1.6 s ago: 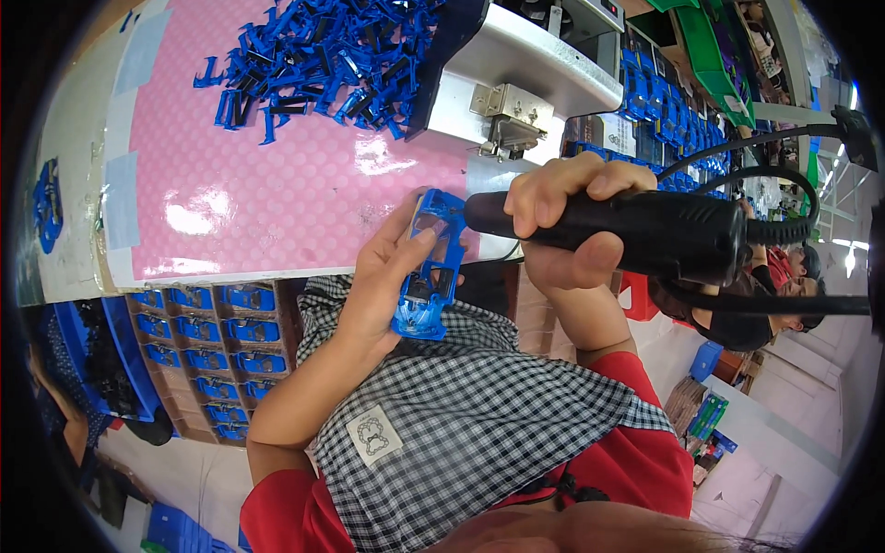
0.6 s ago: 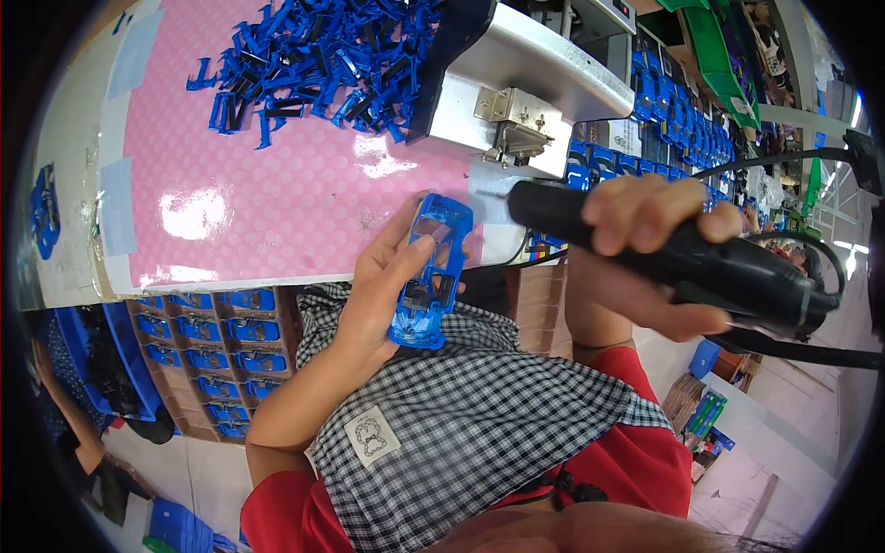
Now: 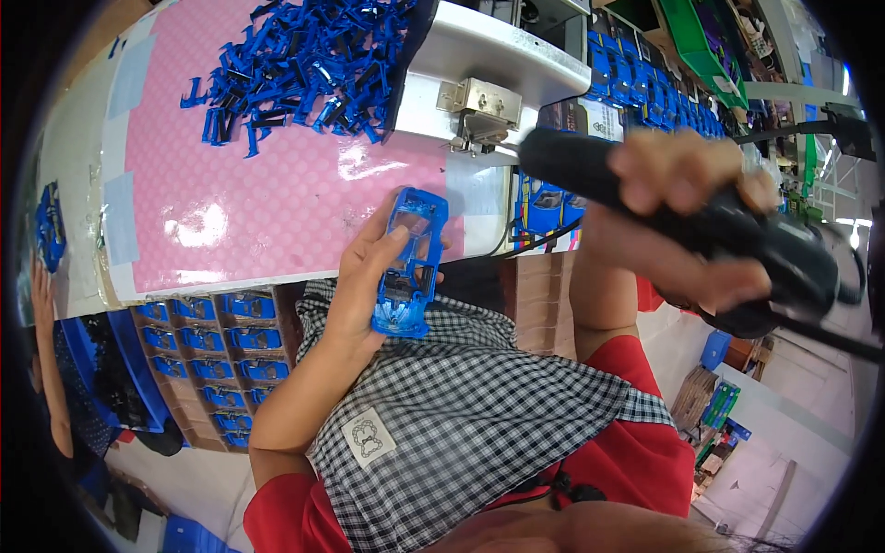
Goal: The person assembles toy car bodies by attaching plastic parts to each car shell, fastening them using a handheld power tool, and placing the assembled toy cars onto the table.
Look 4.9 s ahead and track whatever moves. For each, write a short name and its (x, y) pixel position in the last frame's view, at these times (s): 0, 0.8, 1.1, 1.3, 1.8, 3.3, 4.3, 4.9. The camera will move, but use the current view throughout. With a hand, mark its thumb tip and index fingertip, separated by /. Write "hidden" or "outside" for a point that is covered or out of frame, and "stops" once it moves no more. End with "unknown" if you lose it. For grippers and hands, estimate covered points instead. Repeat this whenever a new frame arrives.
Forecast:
black electric screwdriver: (678, 214) (589, 213) (585, 203) (576, 216) (648, 267) (646, 290) (635, 299) (578, 254)
blue toy car shell: hidden hidden hidden hidden (561, 171) (561, 171) (327, 183) (329, 181)
left hand: (406, 229)/(407, 195) (408, 224)/(411, 189) (409, 226)/(413, 191) (409, 224)/(415, 192) (361, 180)/(357, 139) (399, 217)/(448, 172) (333, 226)/(333, 135) (212, 122)/(216, 104)
right hand: (756, 320)/(745, 191) (560, 257)/(566, 143) (568, 233)/(565, 140) (528, 286)/(521, 163) (643, 327)/(652, 231) (619, 296)/(649, 263) (647, 330)/(641, 267) (573, 276)/(583, 218)

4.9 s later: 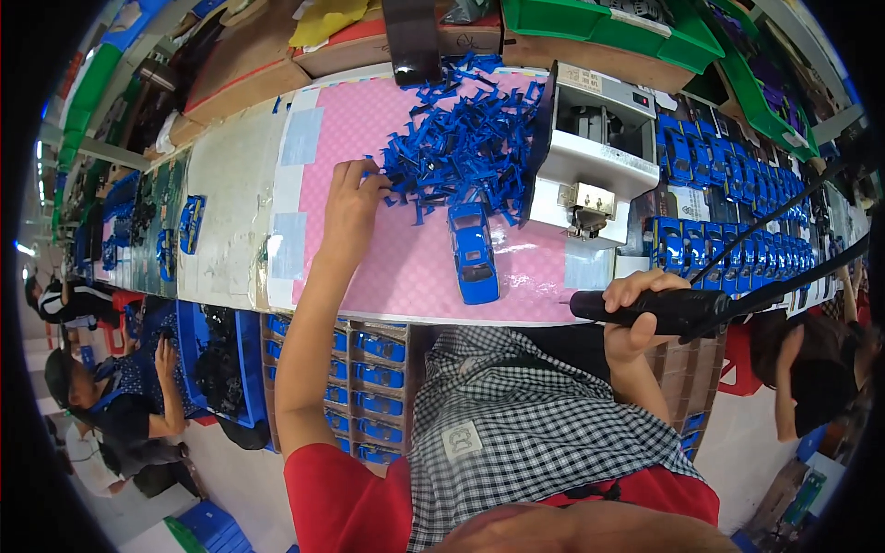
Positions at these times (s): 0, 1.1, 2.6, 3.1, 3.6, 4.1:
black electric screwdriver: (650, 310) (658, 310) (625, 285) (660, 322) (702, 280) (656, 276)
blue toy car shell: (473, 253) (476, 303) (474, 284) (472, 291) (528, 334) (536, 329)
small blue plastic part: (383, 180) (492, 250) hidden hidden hidden hidden
left hand: (382, 193)/(386, 181) (477, 256)/(487, 249) (492, 303)/(489, 244) (459, 251)/(480, 251) (526, 292)/(547, 292) (530, 290)/(551, 288)
right hand: (643, 323)/(657, 284) (636, 328)/(651, 288) (563, 290)/(600, 250) (640, 360)/(663, 297) (697, 357)/(724, 249) (648, 303)/(650, 233)

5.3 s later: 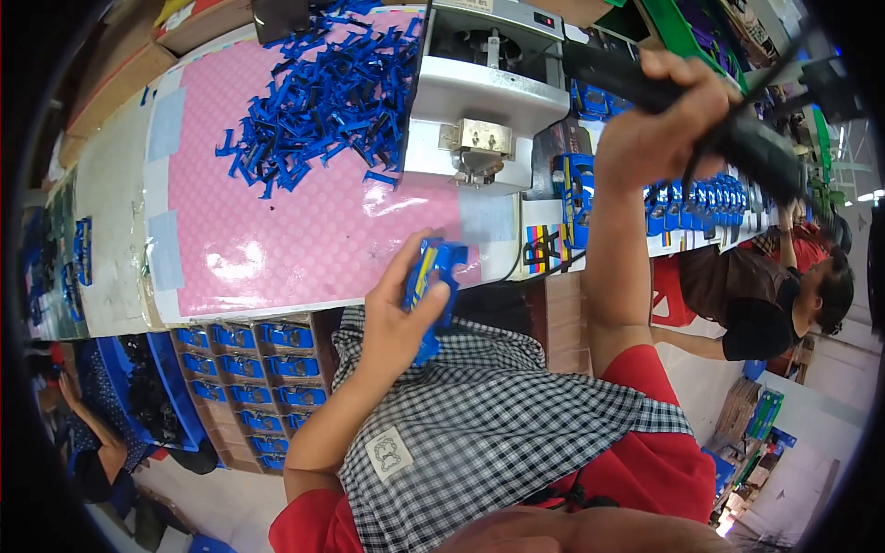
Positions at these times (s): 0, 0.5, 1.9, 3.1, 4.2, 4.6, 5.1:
black electric screwdriver: (684, 113) (624, 285) (541, 199) (626, 144) (570, 233) (554, 215) (647, 367)
blue toy car shell: (431, 293) (414, 258) (426, 295) (432, 289) (431, 290) (427, 286) (273, 285)
left hand: (441, 279)/(428, 232) (421, 275)/(429, 234) (414, 254)/(440, 245) (420, 250)/(443, 239) (423, 251)/(444, 236) (421, 250)/(441, 233) (294, 291)/(256, 247)
right hand: (742, 118)/(723, 89) (622, 371)/(639, 265) (461, 243)/(499, 162) (636, 167)/(617, 83) (554, 278)/(554, 191) (535, 260)/(528, 181) (674, 428)/(637, 373)

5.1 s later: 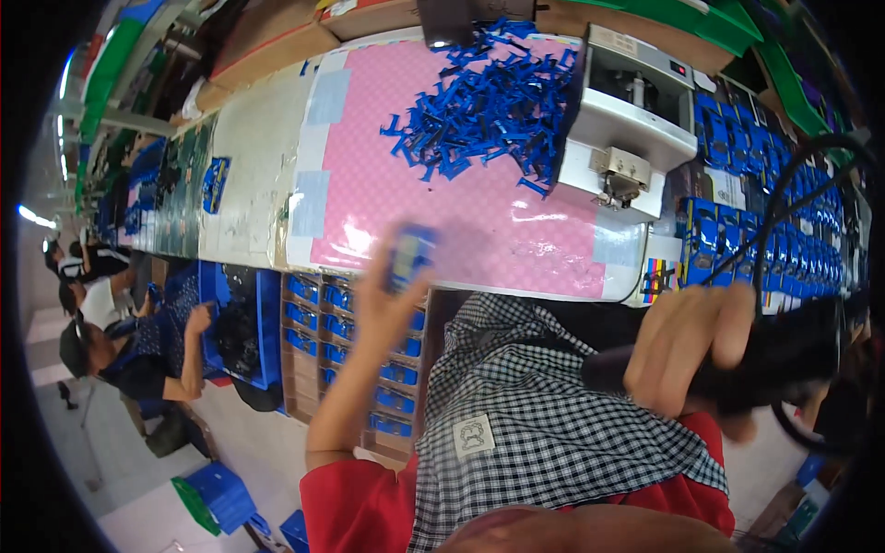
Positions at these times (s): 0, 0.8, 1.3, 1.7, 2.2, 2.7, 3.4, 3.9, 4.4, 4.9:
black electric screwdriver: (719, 366) (767, 438) (756, 429) (675, 318) (666, 298) (671, 304) (681, 319) (679, 325) (666, 319) (669, 333)
blue toy car shell: (409, 259) (243, 206) stops
blue toy car shell: (698, 242) (715, 254) (666, 213) (504, 241) (504, 248) (501, 252) (500, 262) (498, 266) (499, 265) (505, 265)
small blue plastic part: hidden hidden hidden hidden (415, 183) (506, 199) (504, 217) (504, 217) (503, 215) hidden
left hand: (424, 270)/(398, 224) (676, 274)/(709, 221) (650, 267)/(700, 196) (513, 272)/(511, 202) (409, 194)/(406, 187) (500, 210)/(506, 197) (495, 220)/(499, 207) (494, 218)/(500, 207) (496, 216)/(500, 206) (520, 260)/(512, 213)
right hand: (731, 436)/(710, 366) (757, 494)/(774, 455) (732, 478)/(766, 431) (668, 365)/(679, 298) (656, 334)/(667, 270) (638, 346)/(668, 280) (631, 345)/(676, 293) (623, 354)/(670, 299) (602, 352)/(646, 289) (610, 369)/(655, 305)

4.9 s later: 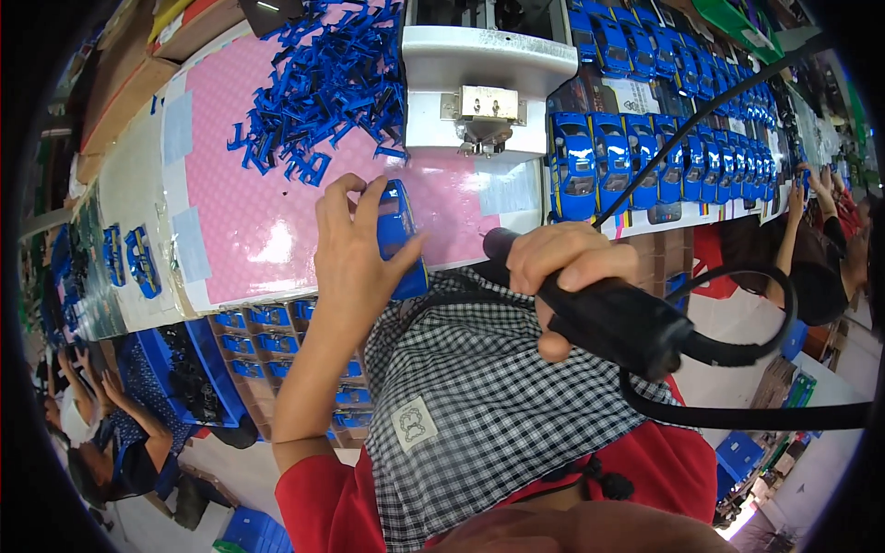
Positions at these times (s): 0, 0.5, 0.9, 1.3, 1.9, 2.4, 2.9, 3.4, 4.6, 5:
black electric screwdriver: (588, 300) (645, 161) (571, 176) (517, 182) (482, 154) (636, 155) (561, 205) (560, 200) (637, 254) (666, 294)
blue toy car shell: (397, 239) (391, 254) (442, 268) (443, 267) (443, 270) (441, 268) (436, 267) (439, 269) (142, 256) (131, 267)
left hand: (408, 232)/(384, 184) (399, 249)/(382, 193) (431, 230)/(455, 217) (439, 231)/(456, 206) (437, 229)/(459, 208) (438, 229)/(456, 206) (436, 225)/(453, 203) (441, 230)/(456, 206) (169, 248)/(145, 232) (255, 178)/(226, 138)
right hand: (524, 352)/(563, 270) (666, 254)/(657, 97) (566, 216)/(557, 90) (458, 226)/(491, 127) (429, 247)/(427, 142) (673, 239)/(631, 71) (531, 251)/(544, 132) (535, 240)/(546, 143) (662, 284)/(654, 218) (638, 325)/(662, 261)

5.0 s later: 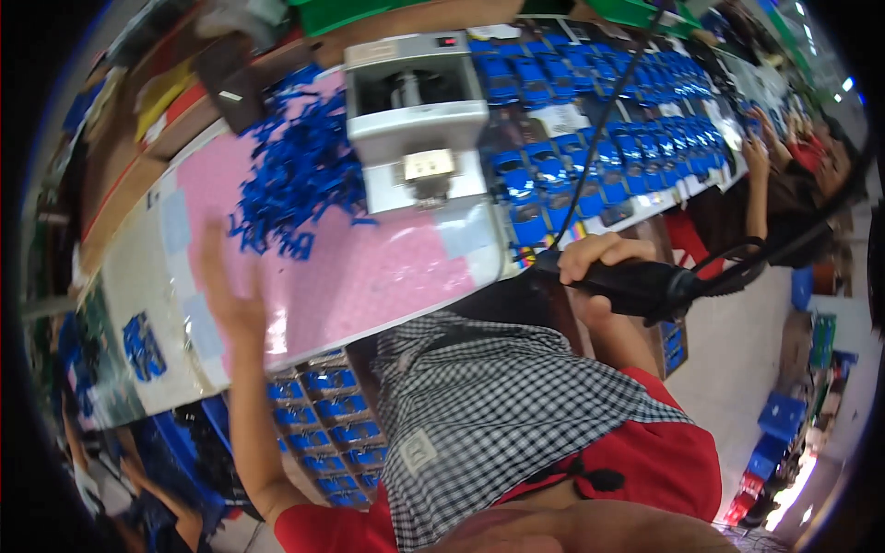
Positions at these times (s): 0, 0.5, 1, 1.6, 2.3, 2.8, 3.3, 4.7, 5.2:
black electric screwdriver: (618, 281) (646, 269) (611, 299) (539, 294) (550, 281) (534, 284) (540, 289) (551, 295) (534, 306)
blue toy car shell: (519, 198) (520, 211) (379, 286) (380, 284) (380, 284) (380, 284) (380, 284) (373, 286) (375, 279)
small blue plastic part: hidden hidden hidden hidden hidden (286, 247) (306, 286) (355, 238) hidden
left hand: (256, 256)/(227, 223) (530, 252)/(542, 168) (409, 321)/(387, 253) (287, 257)/(285, 248) (268, 241)/(267, 229) (291, 260)/(286, 250) (301, 292)/(302, 273) (347, 251)/(348, 236) (388, 296)/(371, 247)
right hand: (597, 313)/(609, 254) (635, 280)/(642, 246) (594, 338)/(604, 270) (503, 337)/(520, 269) (528, 326)/(539, 264) (508, 338)/(523, 264) (518, 335)/(528, 262) (510, 343)/(534, 273) (493, 360)/(512, 288)

